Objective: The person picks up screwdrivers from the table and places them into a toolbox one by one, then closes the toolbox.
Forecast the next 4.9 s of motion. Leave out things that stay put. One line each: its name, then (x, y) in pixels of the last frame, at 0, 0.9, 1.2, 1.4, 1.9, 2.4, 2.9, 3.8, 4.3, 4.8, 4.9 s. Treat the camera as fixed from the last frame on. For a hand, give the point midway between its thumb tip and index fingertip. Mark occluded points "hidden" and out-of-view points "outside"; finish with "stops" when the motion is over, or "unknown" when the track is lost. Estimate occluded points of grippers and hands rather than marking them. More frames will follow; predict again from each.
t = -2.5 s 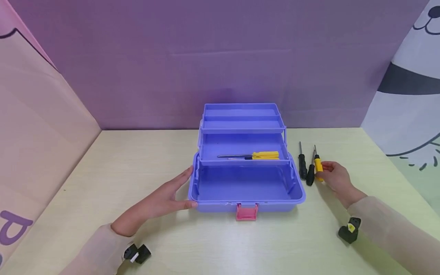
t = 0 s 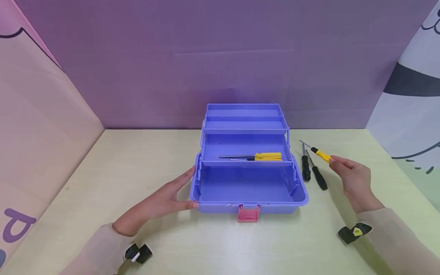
yellow screwdriver with black collar: (320, 154) (314, 149) (312, 149) (310, 150) (314, 149) (312, 147) (305, 148) (297, 150) (293, 150) (288, 151) hidden
right hand: (320, 157) (314, 153) (312, 154) (311, 155) (316, 153) (315, 152) (308, 153) (300, 153) (296, 153) (292, 153) unknown

